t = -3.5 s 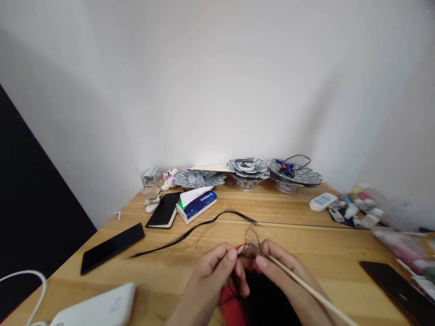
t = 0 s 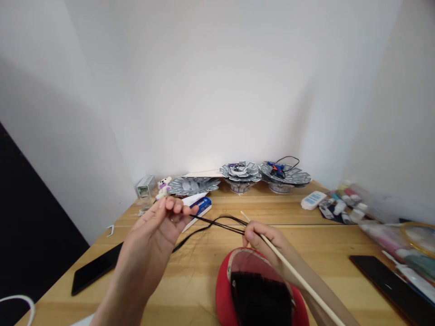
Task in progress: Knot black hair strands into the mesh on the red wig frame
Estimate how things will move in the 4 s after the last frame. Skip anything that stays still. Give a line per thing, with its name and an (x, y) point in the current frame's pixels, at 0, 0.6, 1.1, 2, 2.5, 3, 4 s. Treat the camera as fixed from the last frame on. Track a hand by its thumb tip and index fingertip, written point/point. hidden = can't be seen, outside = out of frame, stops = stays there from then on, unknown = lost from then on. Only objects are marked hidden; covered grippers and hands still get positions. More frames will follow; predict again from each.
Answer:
wooden-handled ventilating needle: (291, 268) (267, 266) (271, 269) (287, 272) (243, 284) (303, 285) (283, 277)
small lock of black hair: (214, 224) (225, 239) (238, 243) (242, 247) (217, 256) (205, 253) (248, 265)
left hand: (177, 198)/(173, 209) (227, 231)/(227, 253) (234, 241)/(242, 256) (240, 248)/(232, 271) (210, 220)/(202, 236) (214, 265)/(210, 288) (254, 258)/(263, 256)
right hand: (241, 231)/(242, 250) (222, 241)/(217, 231) (230, 254)/(233, 243) (245, 240)/(252, 248) (209, 273)/(214, 288) (261, 241)/(251, 236) (256, 261)/(257, 274)

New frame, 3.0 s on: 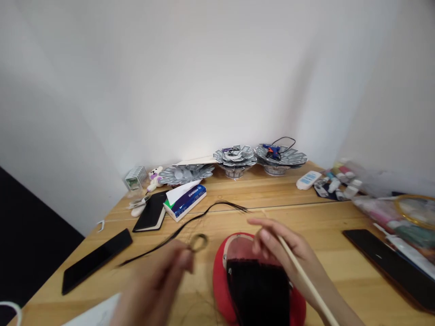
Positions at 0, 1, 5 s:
wooden-handled ventilating needle: (302, 272) (280, 264) (320, 254)
small lock of black hair: (193, 247) (243, 254) hidden
left hand: (203, 260)/(200, 284) (248, 246)/(258, 242) unknown
right hand: (256, 229)/(245, 223) (251, 249)/(252, 263) (274, 244)/(279, 262)

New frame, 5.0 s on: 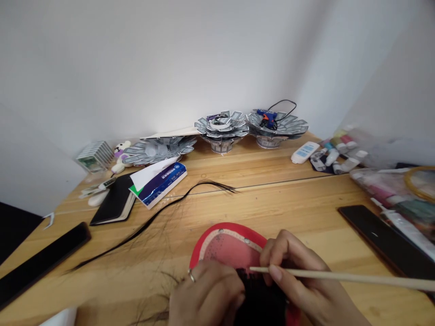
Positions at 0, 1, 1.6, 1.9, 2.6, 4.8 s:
wooden-handled ventilating needle: (343, 277) (356, 260) (354, 260) (351, 258) (350, 258) (333, 240)
small lock of black hair: hidden hidden hidden (245, 279) (238, 273) hidden
right hand: (268, 255)/(274, 276) (263, 251)/(268, 264) (266, 249)/(268, 261) (264, 249)/(267, 263) (263, 251)/(266, 261) (266, 247)/(269, 267)

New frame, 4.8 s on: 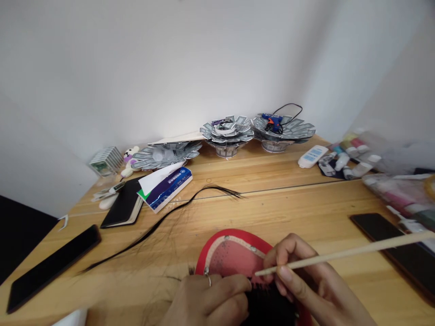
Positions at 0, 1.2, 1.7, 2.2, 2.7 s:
wooden-handled ventilating needle: (345, 253) (339, 258) (326, 252) (314, 240) (316, 238)
small lock of black hair: hidden (238, 280) (238, 279) (240, 282) (244, 289)
right hand: (274, 257)/(277, 278) (274, 262)/(266, 282) (275, 260)/(269, 284) (269, 253)/(268, 278) (265, 257)/(269, 284)

